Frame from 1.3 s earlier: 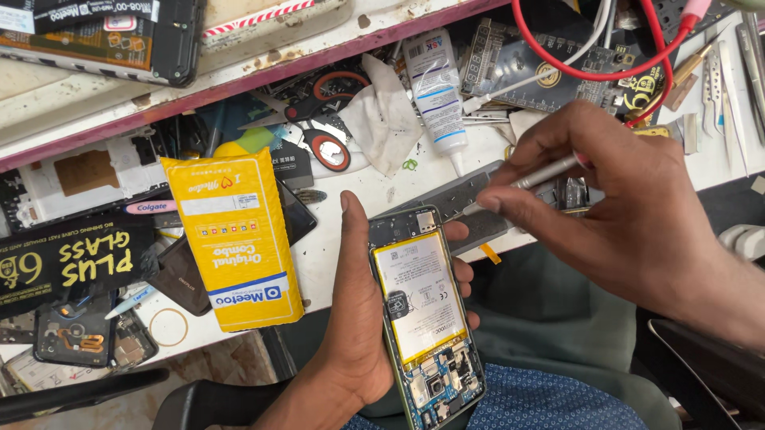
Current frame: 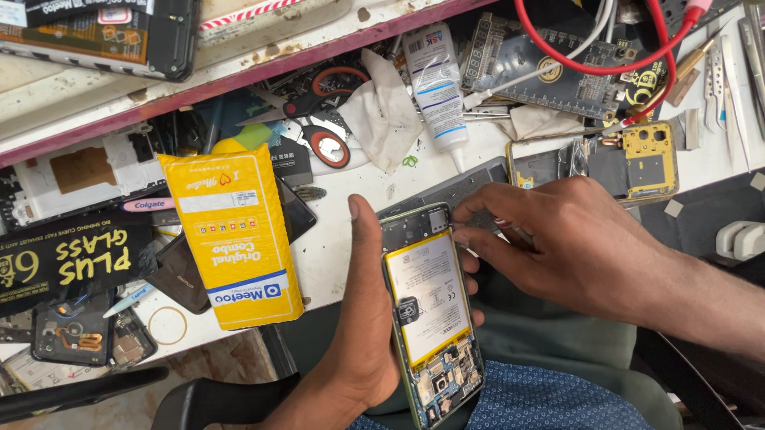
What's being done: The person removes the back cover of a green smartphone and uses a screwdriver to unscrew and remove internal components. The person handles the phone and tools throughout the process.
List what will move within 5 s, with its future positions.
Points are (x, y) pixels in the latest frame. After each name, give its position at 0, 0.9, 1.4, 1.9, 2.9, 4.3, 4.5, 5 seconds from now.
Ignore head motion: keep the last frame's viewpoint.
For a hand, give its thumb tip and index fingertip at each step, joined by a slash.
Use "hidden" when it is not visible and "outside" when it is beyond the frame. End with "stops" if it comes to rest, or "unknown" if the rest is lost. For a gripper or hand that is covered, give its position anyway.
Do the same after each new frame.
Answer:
opened green smartphone: (430, 313) (421, 310) (415, 310) (418, 311) (426, 322) stops
silver precision screwdriver with red cap: (512, 231) (506, 211) (540, 195) (542, 173) (510, 191) (543, 183) stops
left hand: (346, 208)/(463, 238) (346, 208)/(448, 234) (334, 202)/(442, 228) (336, 197)/(448, 227) (356, 204)/(457, 238) (350, 203)/(462, 236) stops
right hand: (471, 244)/(465, 211) (486, 219)/(491, 201) (521, 136)/(521, 142) (514, 176)/(554, 138) (505, 225)/(504, 177) (495, 201)/(542, 158) (498, 201)/(547, 155) (506, 197)/(551, 151)

